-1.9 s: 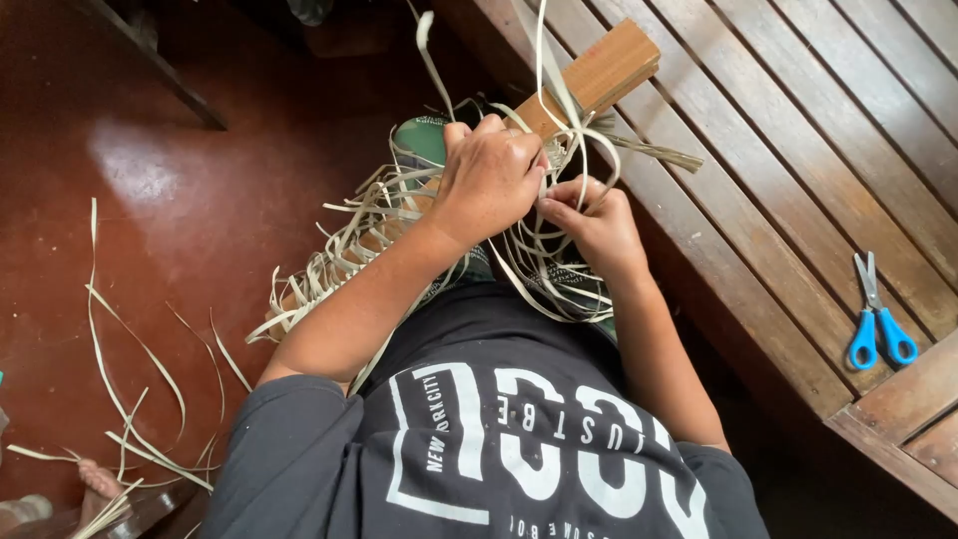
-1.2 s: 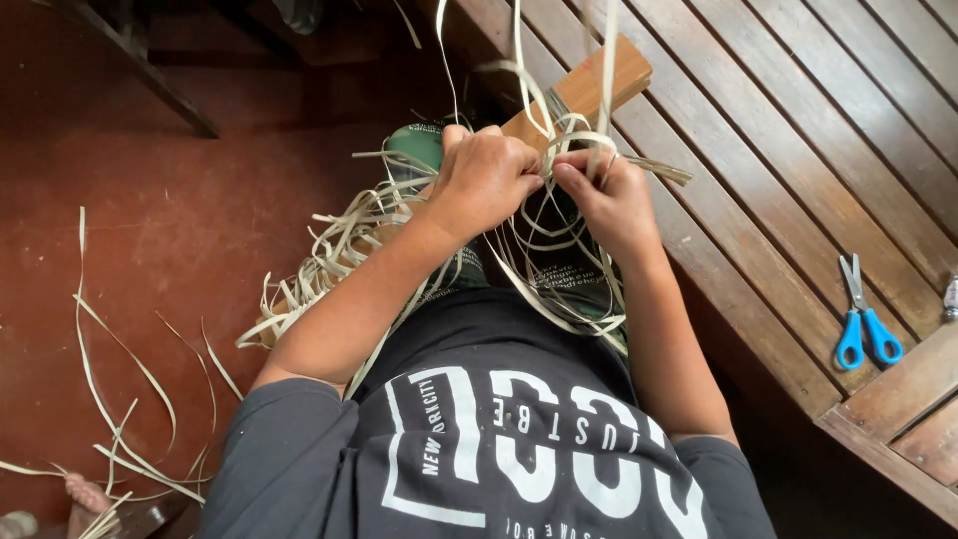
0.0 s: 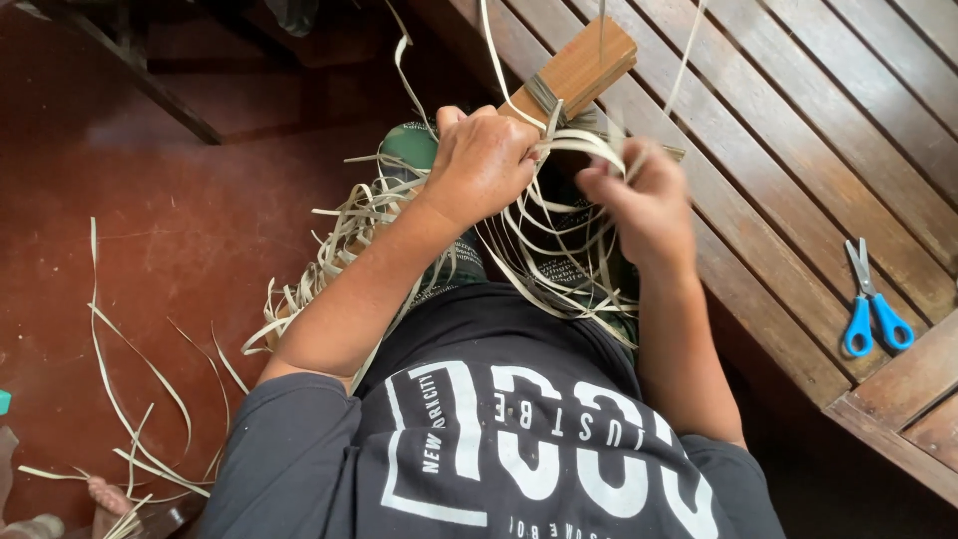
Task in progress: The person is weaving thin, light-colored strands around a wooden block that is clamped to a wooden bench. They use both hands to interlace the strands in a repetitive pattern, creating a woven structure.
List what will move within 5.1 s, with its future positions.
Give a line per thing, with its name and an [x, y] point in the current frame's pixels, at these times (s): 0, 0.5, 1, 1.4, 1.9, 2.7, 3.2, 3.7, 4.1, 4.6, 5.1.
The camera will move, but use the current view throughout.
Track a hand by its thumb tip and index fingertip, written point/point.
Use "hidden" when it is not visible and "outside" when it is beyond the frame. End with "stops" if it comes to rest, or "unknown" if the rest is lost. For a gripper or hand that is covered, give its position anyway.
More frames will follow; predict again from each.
woven panel of pale leaf strands: [374, 240] [387, 241] [373, 236] [427, 251] [440, 272] [370, 274] [434, 239] [426, 234] [428, 223] [448, 237] [446, 238]
long wooden block: [564, 82] [563, 81] [567, 70] [562, 78] [558, 81] [554, 82] [558, 84] [573, 78] [572, 73] [586, 80] [580, 79]
left hand: [526, 163]/[518, 175] [547, 151]/[536, 163] [542, 137]/[541, 146] [470, 10]/outside [500, 196]/[471, 188] [477, 204]/[470, 218] [406, 229]/[397, 232] [545, 160]/[514, 158] [543, 156]/[535, 151] [564, 163]/[559, 157] [560, 161]/[559, 150]
right hand: [576, 185]/[589, 170] [564, 154]/[561, 151] [570, 216]/[560, 186] [540, 241]/[553, 246] [564, 156]/[556, 137] [548, 145]/[549, 147] [552, 147]/[554, 146] [548, 142]/[559, 125] [528, 164]/[533, 166] [544, 192]/[545, 199] [529, 271]/[525, 267]

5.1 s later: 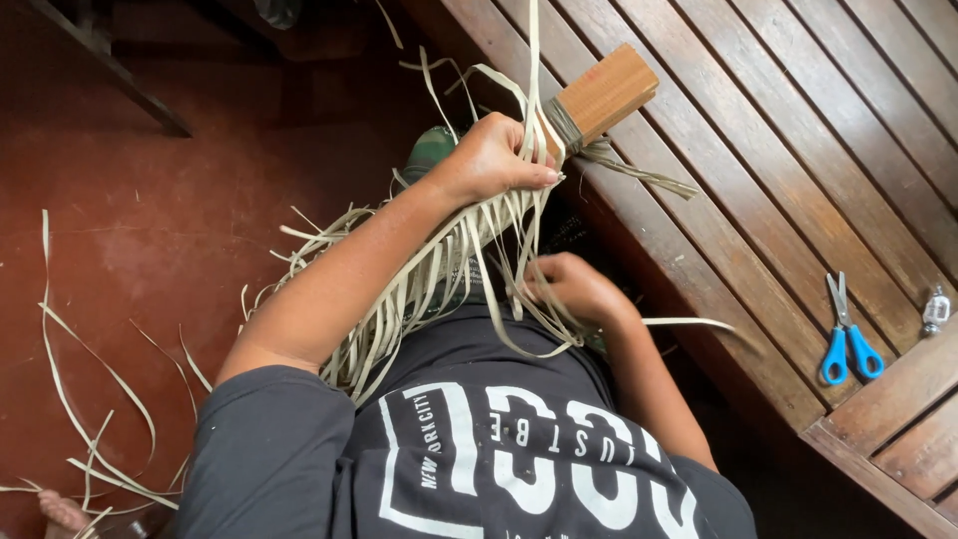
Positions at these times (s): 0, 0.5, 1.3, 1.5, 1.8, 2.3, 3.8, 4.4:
woven panel of pale leaf strands: [437, 258] [442, 258] [439, 259] [436, 265] [429, 269] [434, 256] [374, 283] [357, 288]
long wooden block: [581, 105] [582, 105] [582, 105] [580, 105] [577, 112] [581, 110] [555, 110] [549, 112]
left hand: [557, 186]/[556, 174] [555, 193]/[562, 183] [563, 148]/[576, 128] [572, 165]/[579, 139] [543, 189]/[556, 185] [550, 154]/[544, 166] [481, 209]/[483, 225] [464, 237]/[458, 244]
right hand: [520, 292]/[516, 286] [555, 185]/[599, 161] [585, 152]/[558, 166] [564, 156]/[575, 156] [735, 78]/[763, 67] [623, 136]/[649, 121] [538, 170]/[543, 171] [532, 155]/[533, 163]

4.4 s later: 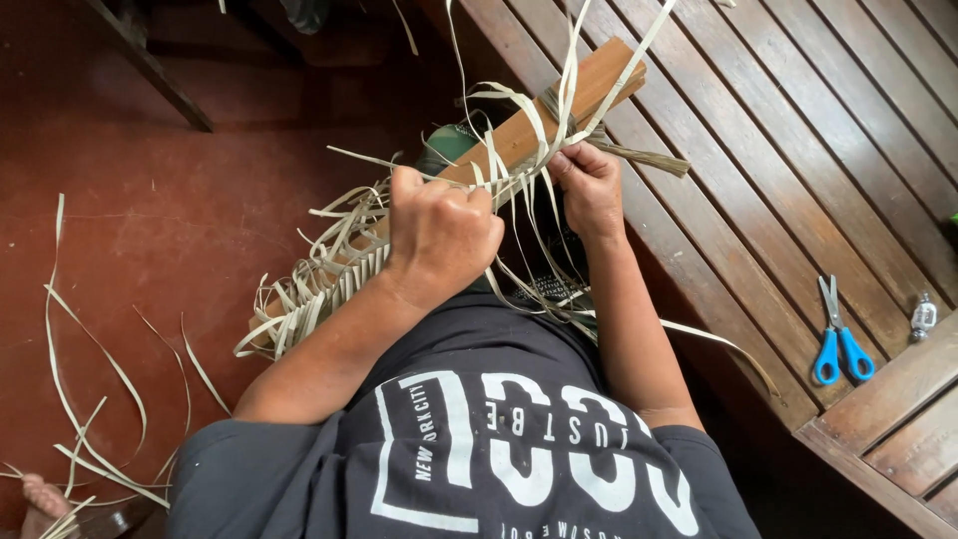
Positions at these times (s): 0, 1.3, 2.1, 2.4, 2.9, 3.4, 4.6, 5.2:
woven panel of pale leaf strands: [374, 262] [369, 246] [382, 228] [379, 229] [390, 236] [406, 234] [438, 235] [448, 234]
long wooden block: [566, 103] [567, 105] [575, 103] [585, 101] [574, 103] [579, 96] [581, 114] [585, 114]
left hand: [482, 213]/[475, 219] [513, 183]/[507, 163] [549, 158]/[551, 167] [548, 164]/[552, 167] [554, 169]/[566, 168] [572, 174]/[573, 173] [527, 191]/[524, 180] [536, 184]/[526, 177]
right hand: [546, 148]/[547, 157] [554, 148]/[560, 148] [575, 162]/[569, 171] [640, 144]/[629, 148] [636, 207]/[641, 180] [582, 191]/[578, 204] [536, 189]/[533, 197] [549, 175]/[555, 173]

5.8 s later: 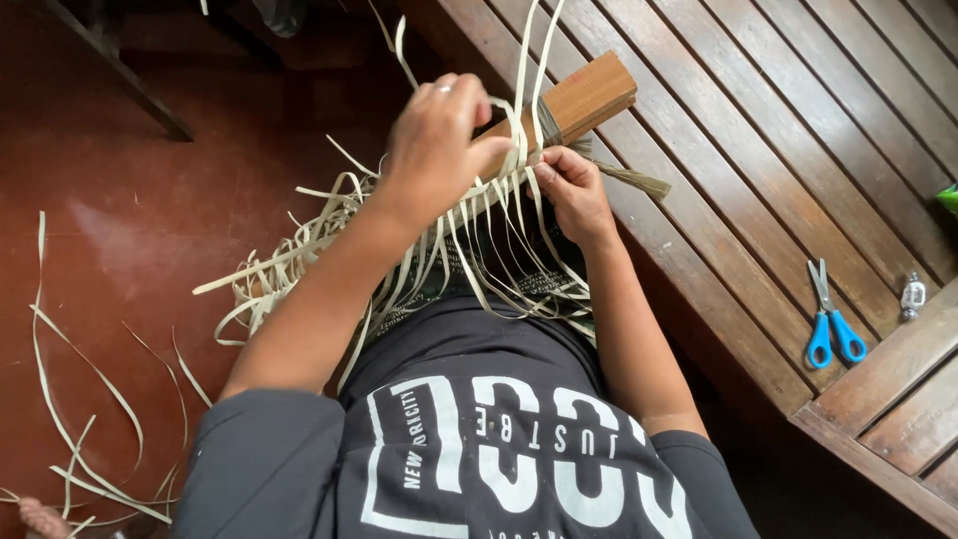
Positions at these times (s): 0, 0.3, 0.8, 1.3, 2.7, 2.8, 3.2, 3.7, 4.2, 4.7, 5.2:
woven panel of pale leaf strands: [427, 243] [370, 256] [373, 260] [419, 246] [393, 253] [394, 257] [398, 254] [416, 294] [424, 252] [446, 190] [445, 184]
long wooden block: [561, 108] [556, 106] [556, 102] [567, 90] [545, 107] [545, 107] [540, 105] [557, 104] [566, 106] [600, 76] [612, 59]
left hand: [512, 158]/[485, 135] [489, 193]/[475, 181] [487, 195]/[470, 201] [527, 167]/[513, 161] unknown
right hand: [536, 168]/[537, 169] [533, 160]/[530, 161] [526, 157]/[526, 161] [536, 158]/[524, 167] [512, 165]/[515, 170] [513, 166]/[516, 167] [511, 154]/[515, 155] [543, 161]/[548, 162] [559, 148]/[561, 149] [580, 132]/[581, 135] [578, 143]/[582, 125]

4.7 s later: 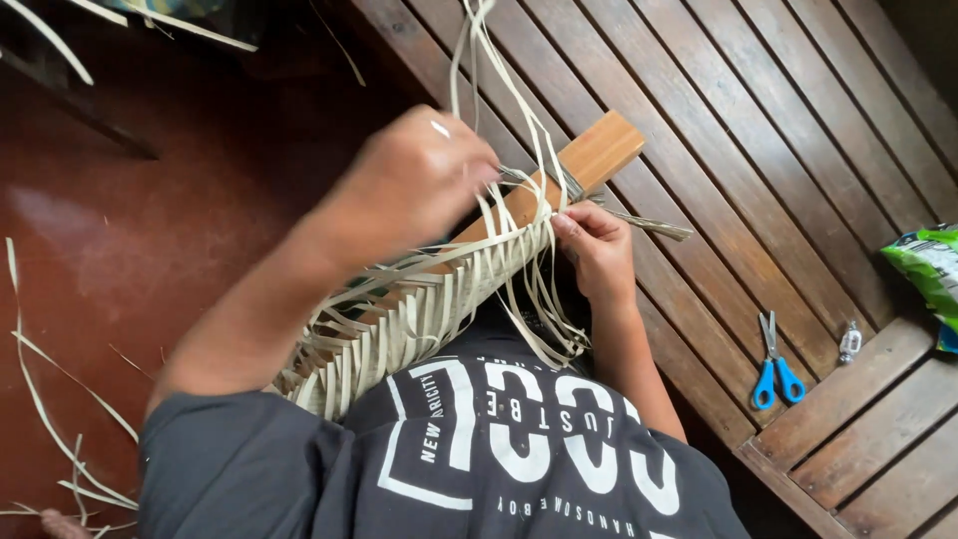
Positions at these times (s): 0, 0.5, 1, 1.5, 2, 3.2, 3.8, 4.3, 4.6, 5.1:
woven panel of pale leaf strands: [434, 299] [434, 283] [431, 303] [411, 292] [414, 274] [409, 304] [425, 296] [398, 337] [429, 314] [431, 302]
long wooden block: [573, 168] [583, 161] [568, 169] [569, 161] [563, 150] [554, 158] [555, 158] [557, 153] [563, 152] [568, 152]
left hand: [493, 168]/[492, 170] [569, 207]/[506, 199] [527, 65]/[463, 69] [497, 218]/[485, 208] [487, 197]/[476, 188] [416, 254]/[421, 252] [442, 261]/[429, 261] [532, 262]/[561, 279] [543, 233]/[503, 212] [538, 202]/[531, 199]
right hand: [558, 219]/[559, 221] [557, 226]/[560, 208] [560, 233]/[552, 208] [548, 220]/[553, 199] [526, 207]/[535, 180] [548, 206]/[553, 189] [542, 214]/[543, 210] [540, 208]/[540, 216] [553, 208]/[551, 208] [530, 234]/[534, 211]

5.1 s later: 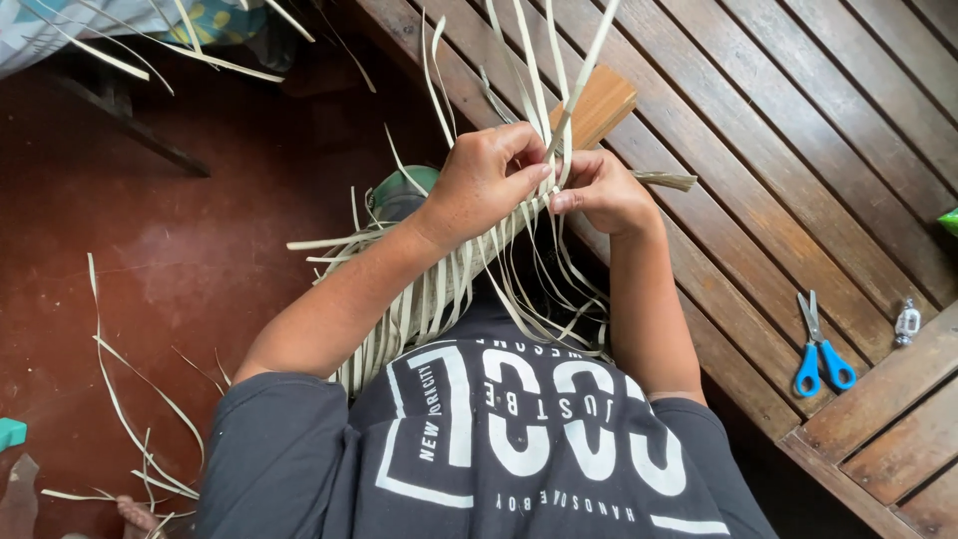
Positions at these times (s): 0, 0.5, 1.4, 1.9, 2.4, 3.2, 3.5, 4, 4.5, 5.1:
long wooden block: [579, 118] [572, 123] [576, 107] [574, 101] [576, 105] [595, 95] [573, 111] [574, 108] [572, 107] [582, 110]
left hand: [548, 171]/[541, 168] [476, 42]/[465, 19] [555, 154]/[546, 165] [567, 143]/[542, 157] [540, 141]/[529, 147] [585, 130]/[565, 137] [486, 121]/[535, 22] [537, 155]/[541, 146] [535, 172]/[538, 183] [560, 147]/[561, 92]
right hand: [542, 206]/[545, 183] [549, 202]/[538, 167] [555, 186]/[547, 166] [540, 188]/[535, 179] [536, 188]/[546, 194] [540, 183]/[550, 198] [536, 182]/[535, 178] [541, 188]/[539, 179] [542, 187]/[546, 205] [535, 178]/[544, 178]

